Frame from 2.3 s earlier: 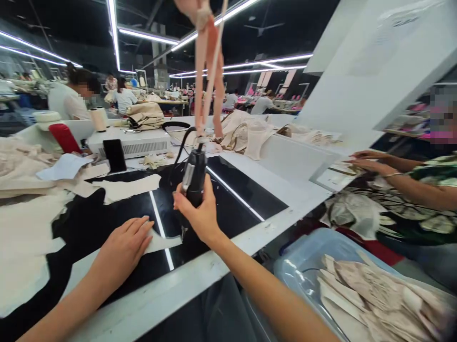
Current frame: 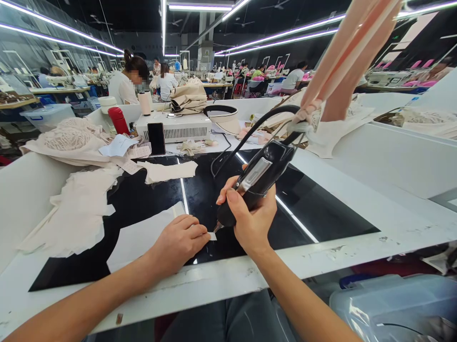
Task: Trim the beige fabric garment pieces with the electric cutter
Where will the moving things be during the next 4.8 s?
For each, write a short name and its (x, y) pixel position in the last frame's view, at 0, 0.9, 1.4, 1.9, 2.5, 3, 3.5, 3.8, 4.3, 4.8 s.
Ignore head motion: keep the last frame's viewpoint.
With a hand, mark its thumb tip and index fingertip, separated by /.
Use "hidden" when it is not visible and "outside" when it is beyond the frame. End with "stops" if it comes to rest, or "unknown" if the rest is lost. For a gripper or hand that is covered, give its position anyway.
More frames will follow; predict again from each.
black electric cutter: (257, 180) (258, 179) (264, 183) (260, 186) (262, 185) (261, 179) (240, 177) (237, 176) (248, 176) (244, 182)
left hand: (205, 236)/(209, 239) (204, 237)/(209, 239) (205, 237)/(210, 237) (207, 238)/(209, 239) (196, 237)/(197, 239) (196, 242)/(199, 241) stops
right hand: (224, 186)/(240, 180) (226, 187)/(241, 181) (228, 191)/(245, 186) (226, 192)/(241, 187) (226, 194)/(243, 188) (227, 185)/(244, 172) (209, 185)/(224, 178) (211, 184)/(223, 179) (219, 185)/(232, 181) (212, 192)/(226, 183)

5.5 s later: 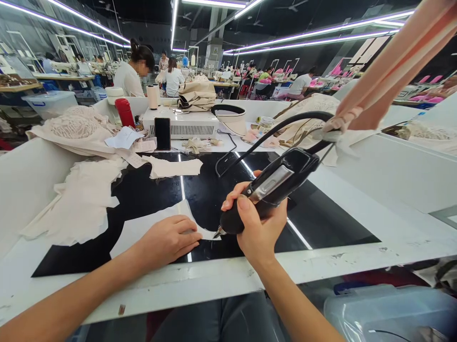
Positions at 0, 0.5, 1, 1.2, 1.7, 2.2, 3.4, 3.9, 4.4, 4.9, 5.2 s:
black electric cutter: (271, 186) (268, 185) (268, 171) (268, 172) (261, 172) (254, 175) (251, 183) (236, 183) (262, 180) (261, 184) (271, 191)
beige fabric piece: (156, 225) (168, 225) (172, 249) (172, 249) (169, 248) (168, 247) (165, 248) (164, 252) (173, 242) stops
left hand: (199, 240)/(201, 240) (189, 227)/(194, 224) (186, 230)/(187, 237) (198, 229)/(208, 219) (197, 243)/(204, 230) (197, 245)/(199, 231) (193, 246)/(198, 233) (194, 240)/(208, 220) (181, 233)/(190, 235) (187, 212)/(199, 214) (190, 213)/(196, 216)
right hand: (233, 192)/(251, 183) (233, 188)/(251, 187) (238, 173)/(252, 171) (238, 175)/(248, 174) (231, 178)/(246, 177) (225, 183)/(239, 178) (220, 190)/(235, 184) (207, 193)/(226, 187) (229, 184)/(245, 183) (228, 189)/(240, 185) (234, 199)/(249, 190)

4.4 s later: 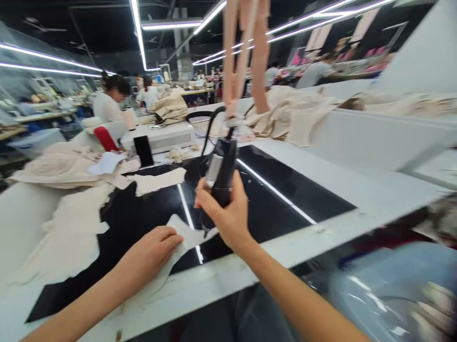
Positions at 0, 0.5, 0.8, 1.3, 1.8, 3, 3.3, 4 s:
black electric cutter: (219, 178) (219, 181) (226, 185) (231, 183) (199, 159) (195, 164) (195, 164) (200, 167)
left hand: (170, 243)/(180, 243) (175, 222)/(186, 221) (178, 221)/(184, 223) (171, 229)/(184, 225) stops
right hand: (192, 188)/(207, 184) (193, 192)/(204, 186) (198, 200)/(212, 188) (203, 199)/(216, 178) (178, 170)/(191, 161) (174, 175)/(187, 168) (177, 176)/(188, 167) (180, 179)/(192, 172)

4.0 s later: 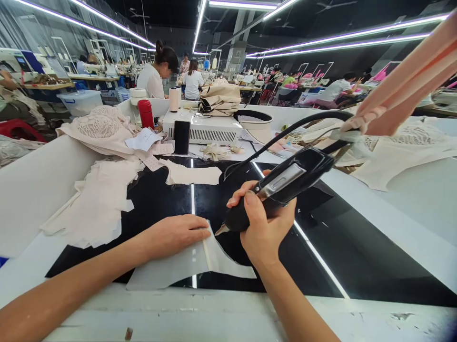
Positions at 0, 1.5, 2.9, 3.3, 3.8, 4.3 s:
black electric cutter: (278, 185) (312, 208) (397, 247) (359, 235) (337, 225) (321, 218)
beige fabric piece: (186, 260) (184, 264) (184, 249) (184, 249) stops
left hand: (197, 233)/(209, 235) (203, 250)/(213, 250) (215, 267)/(224, 269) (214, 267)/(226, 268) stops
right hand: (241, 189)/(260, 186) (249, 202)/(267, 200) (282, 223)/(303, 221) (266, 219)/(286, 217) (258, 211)/(276, 209) (254, 204)/(271, 207)

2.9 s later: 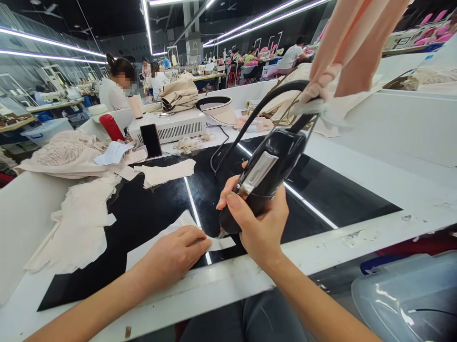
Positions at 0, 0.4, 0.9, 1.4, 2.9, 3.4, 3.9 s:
black electric cutter: (262, 178) (248, 178) (238, 176) (231, 175) (251, 132) stops
beige fabric piece: (171, 242) (170, 242) (170, 242) (169, 240) (172, 213) (158, 202) (169, 172)
left hand: (202, 248)/(210, 247) (200, 248)/(212, 246) (200, 247)/(212, 245) (200, 247)/(212, 243) (171, 215)/(173, 213) (152, 175)/(161, 188) (151, 162)/(153, 168)
right hand: (222, 189)/(240, 182) (213, 190)/(229, 184) (207, 186)/(222, 180) (203, 181)/(219, 179) (171, 191)/(180, 201) (149, 190)/(158, 196) (177, 159)/(186, 163)

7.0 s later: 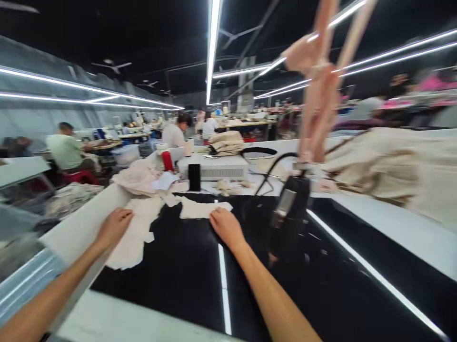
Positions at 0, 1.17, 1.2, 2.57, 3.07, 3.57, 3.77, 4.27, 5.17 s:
beige fabric piece: (134, 228) (126, 231) (127, 230) hidden (184, 306) (172, 304) (170, 274) (200, 261) (190, 263)
left hand: (144, 209)/(141, 204) (134, 211)/(133, 214) (134, 211)/(133, 214) unknown
right hand: (203, 217)/(206, 215) (211, 213)/(210, 219) (211, 213)/(210, 218) unknown

